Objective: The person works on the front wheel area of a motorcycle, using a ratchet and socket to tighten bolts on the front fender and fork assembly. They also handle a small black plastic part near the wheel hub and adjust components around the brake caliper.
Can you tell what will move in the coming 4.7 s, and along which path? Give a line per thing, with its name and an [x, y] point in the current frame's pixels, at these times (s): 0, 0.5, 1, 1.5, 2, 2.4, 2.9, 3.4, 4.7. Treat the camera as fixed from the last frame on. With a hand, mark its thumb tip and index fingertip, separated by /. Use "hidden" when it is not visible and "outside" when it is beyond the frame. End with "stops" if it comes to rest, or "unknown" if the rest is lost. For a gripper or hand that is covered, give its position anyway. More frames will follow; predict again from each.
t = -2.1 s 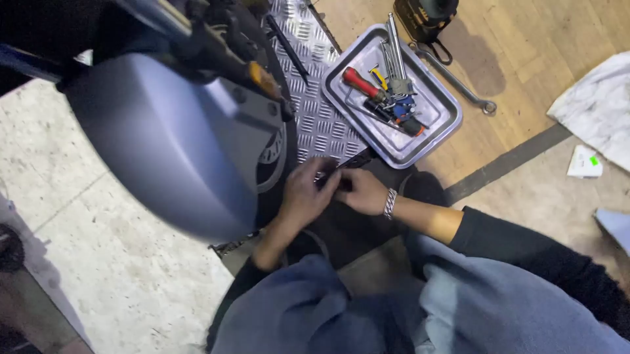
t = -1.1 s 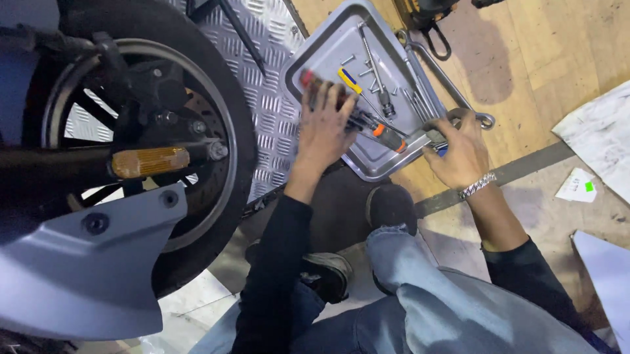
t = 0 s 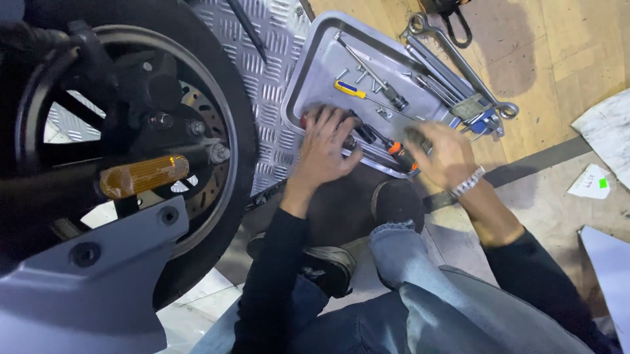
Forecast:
red-handled screwdriver: [340, 143] [324, 113] stops
short silver bolt: [384, 114] [347, 143] [292, 186] [292, 188] [216, 226] outside outside hidden hidden
left hand: [359, 148]/[359, 126] [343, 163]/[339, 143] [73, 53]/[13, 20] [18, 44]/outside outside outside outside outside outside
right hand: [403, 145]/[410, 130] [386, 124]/[381, 115] [298, 172]/[290, 166] [296, 180]/[287, 169] [223, 215]/[214, 188] outside outside outside outside

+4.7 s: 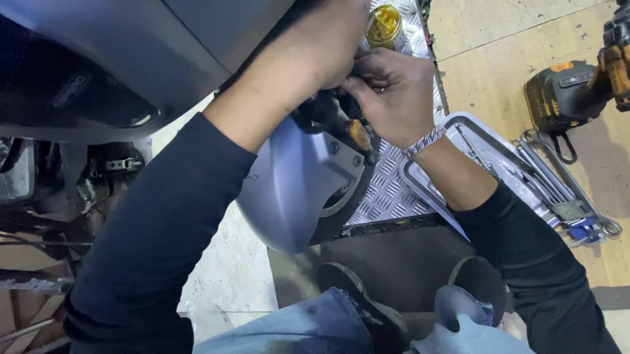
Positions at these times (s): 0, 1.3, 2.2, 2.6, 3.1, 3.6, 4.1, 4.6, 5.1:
left hand: [337, 68]/[346, 59] [346, 69]/[346, 37] [340, 57]/[346, 10] [347, 69]/[350, 26] [329, 64]/[338, 48] [345, 66]/[351, 15] [347, 54]/[351, 28] [356, 56]/[347, 39] [354, 47]/[360, 13]

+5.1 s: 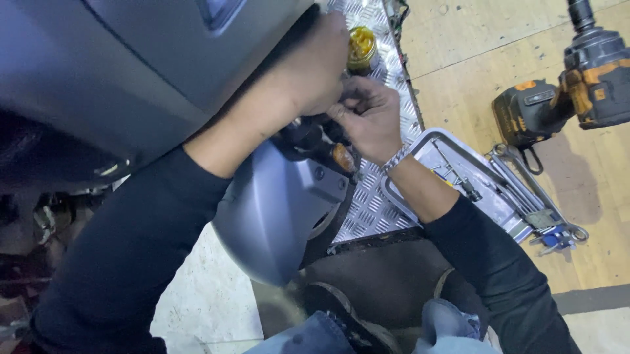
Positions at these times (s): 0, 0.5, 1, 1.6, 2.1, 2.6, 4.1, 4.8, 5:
long hex driver with black socket: [458, 177] [458, 177] [458, 177] [458, 177] [458, 177] [458, 177] [492, 179] [413, 101] [416, 101]
left hand: [333, 72]/[338, 40] [319, 83]/[322, 64] [316, 89]/[325, 59] [317, 72]/[321, 64] [324, 102]/[320, 53] [328, 99]/[333, 72] [294, 101]/[307, 94] [300, 97]/[314, 91] [302, 97]/[313, 89]
right hand: [320, 103]/[329, 92] [322, 101]/[330, 106] [333, 105]/[334, 102] [319, 100]/[319, 108] [330, 103]/[320, 90] [321, 100]/[320, 101] [488, 179]/[496, 170] [446, 106]/[439, 93] [447, 105]/[439, 92]

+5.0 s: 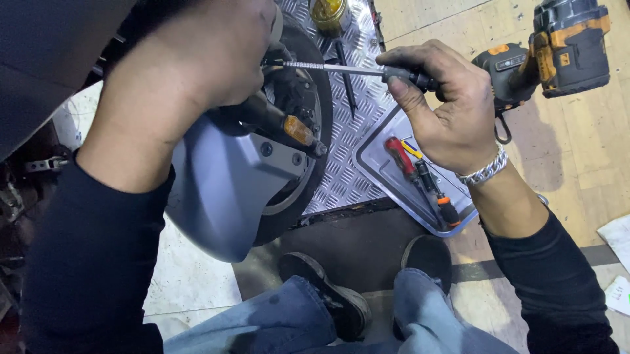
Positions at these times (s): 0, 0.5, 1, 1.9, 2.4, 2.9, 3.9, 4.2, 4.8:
long hex driver with black socket: [359, 71] [354, 81] [351, 83] [356, 63] [342, 54] [342, 45] [342, 59] [336, 70] [334, 73]
dark gray rear fender section: [276, 24] [275, 23] hidden hidden [172, 73] stops
left hand: [243, 65]/[256, 55] [244, 60]/[254, 61] [250, 73]/[262, 58] [252, 63]/[265, 50] [378, 93]/[381, 69] [323, 48]/[317, 36] [301, 56]/[301, 56] [312, 60]/[317, 40] [312, 56]/[328, 63]
right hand: [388, 77]/[383, 61] [381, 93]/[378, 75] [376, 98]/[377, 80] [405, 69]/[412, 41] outside/[435, 62] [402, 47]/[409, 32] [430, 75]/[433, 38] [436, 13]/[442, 122] [410, 83]/[439, 25]

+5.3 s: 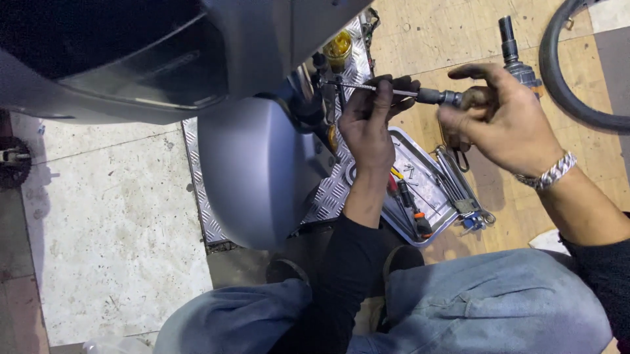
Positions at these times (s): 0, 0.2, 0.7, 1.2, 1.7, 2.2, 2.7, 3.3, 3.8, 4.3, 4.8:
long hex driver with black socket: [404, 92] [412, 92] [415, 91] [404, 90] [392, 89] [381, 90] [364, 94] [397, 90] [389, 90] [432, 113] [433, 162]
gray front fender: [251, 169] [251, 169] [251, 169] [251, 169] [251, 169] [251, 169] [251, 169] [251, 169] [258, 162] [251, 156] [242, 160]
left hand: [384, 85]/[391, 83] [388, 83]/[386, 99] [381, 83]/[384, 95] [374, 83]/[383, 87] [370, 83]/[381, 80] [367, 84]/[381, 82] [369, 111]/[372, 89] [352, 154]/[355, 152] [338, 171]/[332, 170] [330, 164]/[324, 167] [331, 164]/[315, 163]
right hand: [442, 116]/[455, 76] [450, 109]/[463, 112] [447, 106]/[451, 93] [436, 100]/[438, 89] [454, 98]/[448, 84] [406, 102]/[415, 76] [405, 92]/[416, 114] [408, 89]/[417, 88] [420, 97]/[426, 92] [418, 132]/[427, 140] [398, 216]/[401, 212]

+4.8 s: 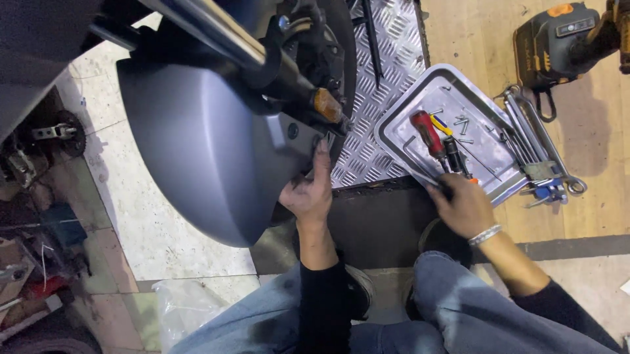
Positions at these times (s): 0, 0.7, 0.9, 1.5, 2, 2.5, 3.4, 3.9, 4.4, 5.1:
long hex driver with black socket: [425, 178] [398, 187] [395, 183] [415, 167] [415, 167] [415, 167] hidden hidden hidden hidden
long silver bolt: hidden [466, 123] [466, 123] [477, 114] [474, 105] [399, 101] [374, 88] [365, 93] [335, 107] [339, 121]
left hand: [326, 140]/[306, 141] [324, 152]/[301, 152] [333, 152]/[316, 155] [336, 142]/[327, 147] [323, 148]/[302, 155] [310, 163]/[296, 169] [309, 153]/[301, 159] [313, 139]/[308, 151] [310, 141]/[303, 147] [315, 147]/[310, 154]
right hand: [431, 188]/[437, 182] [411, 216]/[405, 191] [411, 218]/[406, 192] [469, 130]/[473, 119] [472, 115]/[480, 113] [369, 141]/[374, 132] [356, 137]/[353, 130] [350, 130]/[348, 127] [329, 135]/[330, 133] [329, 135]/[329, 134]

